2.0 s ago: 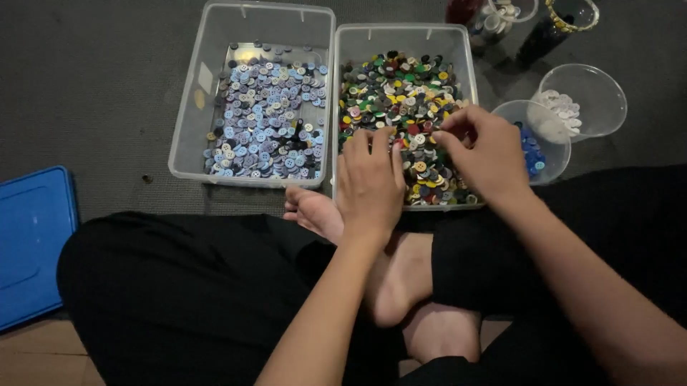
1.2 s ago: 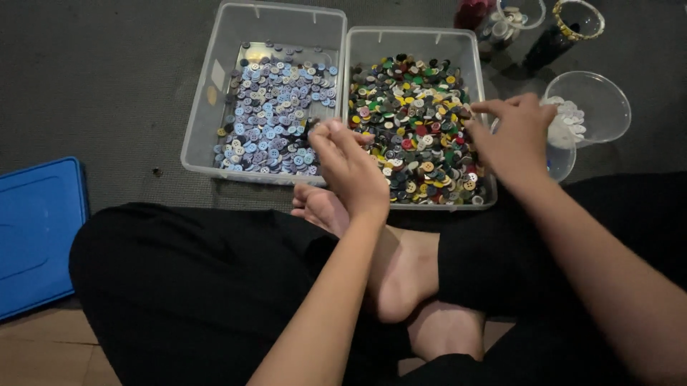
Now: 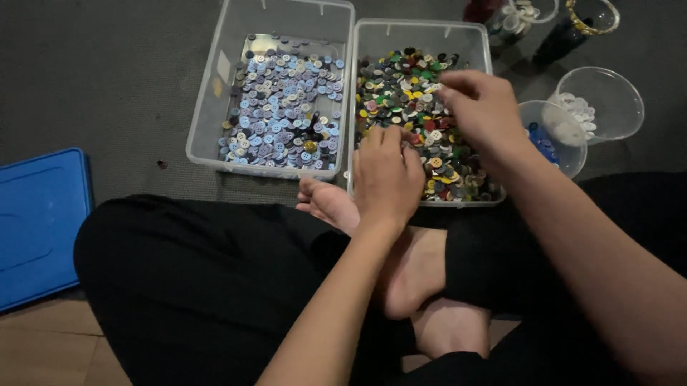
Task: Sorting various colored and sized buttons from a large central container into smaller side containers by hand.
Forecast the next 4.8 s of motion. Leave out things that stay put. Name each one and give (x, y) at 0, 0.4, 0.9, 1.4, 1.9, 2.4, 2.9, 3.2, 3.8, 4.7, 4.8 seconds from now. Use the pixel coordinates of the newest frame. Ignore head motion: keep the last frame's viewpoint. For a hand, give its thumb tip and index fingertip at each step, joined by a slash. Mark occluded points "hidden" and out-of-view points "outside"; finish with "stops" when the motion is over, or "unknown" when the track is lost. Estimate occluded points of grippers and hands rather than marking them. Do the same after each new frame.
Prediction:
left hand: (407, 151)/(408, 142) (397, 154)/(389, 122) (431, 165)/(424, 143) (396, 158)/(411, 135) (398, 158)/(412, 136) (395, 162)/(409, 131) (391, 155)/(384, 112) (391, 152)/(387, 110) (393, 158)/(396, 119) (399, 130)/(391, 113) (393, 126)/(384, 109)
right hand: (444, 96)/(442, 80) (483, 132)/(476, 116) (462, 180)/(464, 165) (490, 138)/(479, 120) (484, 165)/(475, 150) (491, 152)/(485, 140) (492, 134)/(482, 120) (446, 155)/(448, 124) (481, 137)/(472, 107) (399, 137)/(407, 112) (388, 153)/(377, 127)

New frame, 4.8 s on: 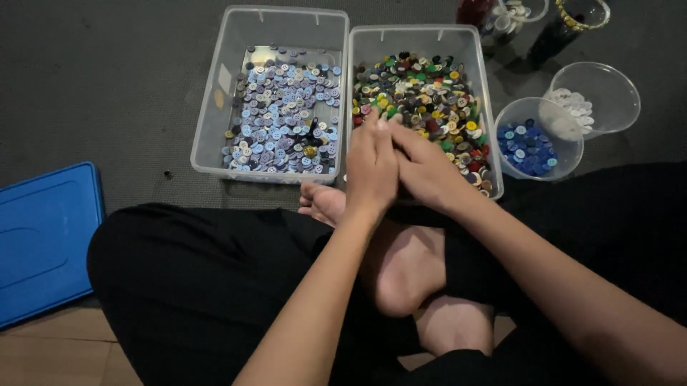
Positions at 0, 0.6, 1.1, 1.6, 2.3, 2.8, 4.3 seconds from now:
left hand: (385, 123)/(378, 108) (410, 156)/(400, 133) (388, 143)/(392, 124) (385, 159)/(401, 124) (387, 157)/(400, 125) (398, 148)/(396, 136) (408, 141)/(402, 148)
right hand: (381, 149)/(371, 126) (467, 154)/(475, 142) (462, 104)/(450, 92) (478, 131)/(475, 141) (444, 161)/(424, 140) (494, 138)/(496, 120) (511, 101)/(509, 100)

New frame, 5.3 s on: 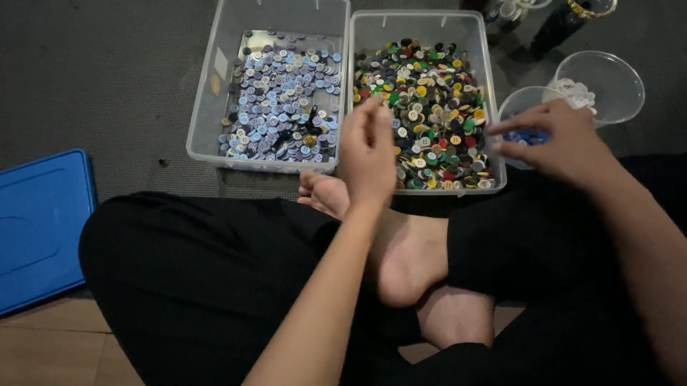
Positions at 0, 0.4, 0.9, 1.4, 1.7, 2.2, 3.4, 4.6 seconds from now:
left hand: (384, 113)/(382, 100) (417, 156)/(410, 118) (374, 149)/(388, 105) (375, 139)/(389, 100) (375, 138)/(391, 102) (378, 139)/(391, 106) outside (396, 83)/(414, 68)
right hand: (496, 153)/(495, 134) (473, 188)/(473, 153) (455, 154)/(454, 122) (451, 108)/(446, 90) (467, 111)/(465, 93) (423, 169)/(410, 157) (446, 3)/(446, 11) (485, 91)/(471, 100)

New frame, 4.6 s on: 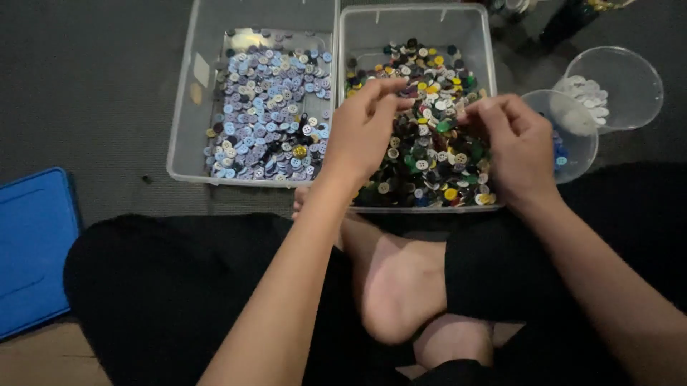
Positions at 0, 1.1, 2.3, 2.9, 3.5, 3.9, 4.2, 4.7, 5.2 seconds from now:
left hand: (388, 97)/(407, 80) (425, 178)/(414, 161) (406, 167)/(406, 157) (402, 182)/(412, 168) (416, 213)/(407, 206) (410, 211)/(408, 203) (397, 196)/(402, 189) (388, 186)/(402, 179) (396, 192)/(400, 189)
right hand: (482, 103)/(468, 112) (452, 161)/(447, 145) (551, 153)/(546, 147) (532, 142)/(535, 137) (446, 203)/(451, 183) (449, 182)/(451, 176) (433, 217)/(421, 213) (425, 235)/(430, 221) (416, 233)/(423, 223)

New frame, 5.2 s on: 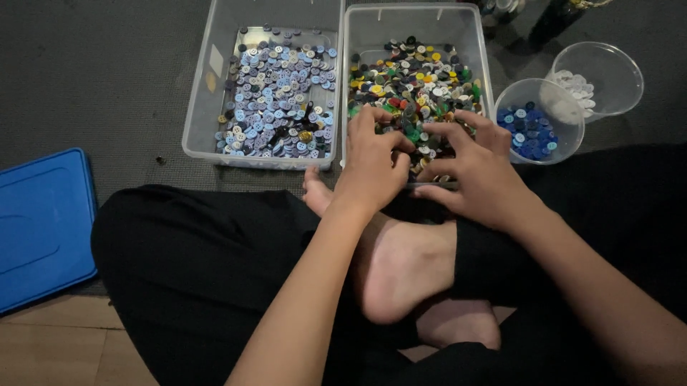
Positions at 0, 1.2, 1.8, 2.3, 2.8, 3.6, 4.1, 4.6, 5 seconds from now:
left hand: (402, 156)/(405, 154) (383, 138)/(404, 118) (340, 112)/(351, 88) (381, 119)/(397, 109) (389, 124)/(391, 109) (388, 131)/(388, 110) (386, 129)/(388, 111) (381, 131)/(389, 116) (384, 131)/(385, 112)
right hand: (421, 194)/(428, 186) (504, 110)/(508, 121) (430, 129)/(448, 99) (433, 164)/(415, 151) (458, 97)/(456, 84) (579, 67)/(567, 31) (394, 118)/(408, 98) (438, 153)/(429, 138) (421, 110)/(412, 85)

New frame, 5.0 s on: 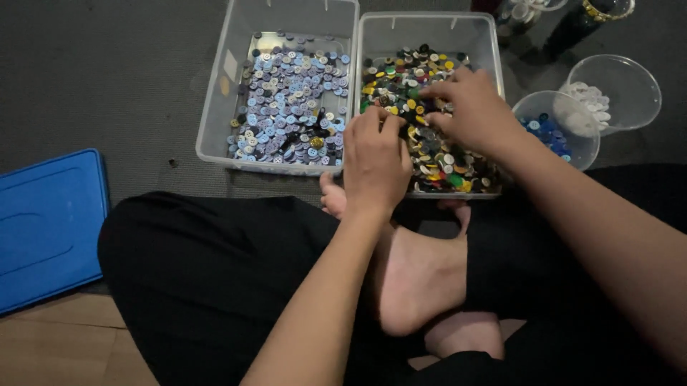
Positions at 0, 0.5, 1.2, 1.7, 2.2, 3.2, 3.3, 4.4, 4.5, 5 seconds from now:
left hand: (398, 142)/(399, 123) (399, 140)/(400, 124) (397, 142)/(402, 134) (396, 143)/(401, 132) (393, 142)/(406, 135) (457, 132)/(450, 126) (456, 130)/(451, 130) (403, 80)/(409, 58) (401, 78)/(402, 57) (450, 102)/(443, 92)
right hand: (434, 120)/(425, 95) (479, 97)/(468, 79) (489, 112)/(476, 101) (489, 137)/(480, 128) (464, 166)/(466, 154) (476, 133)/(468, 133) (470, 135)/(465, 131) (463, 121)/(468, 120) (471, 113)/(478, 114) (547, 116)/(548, 103)

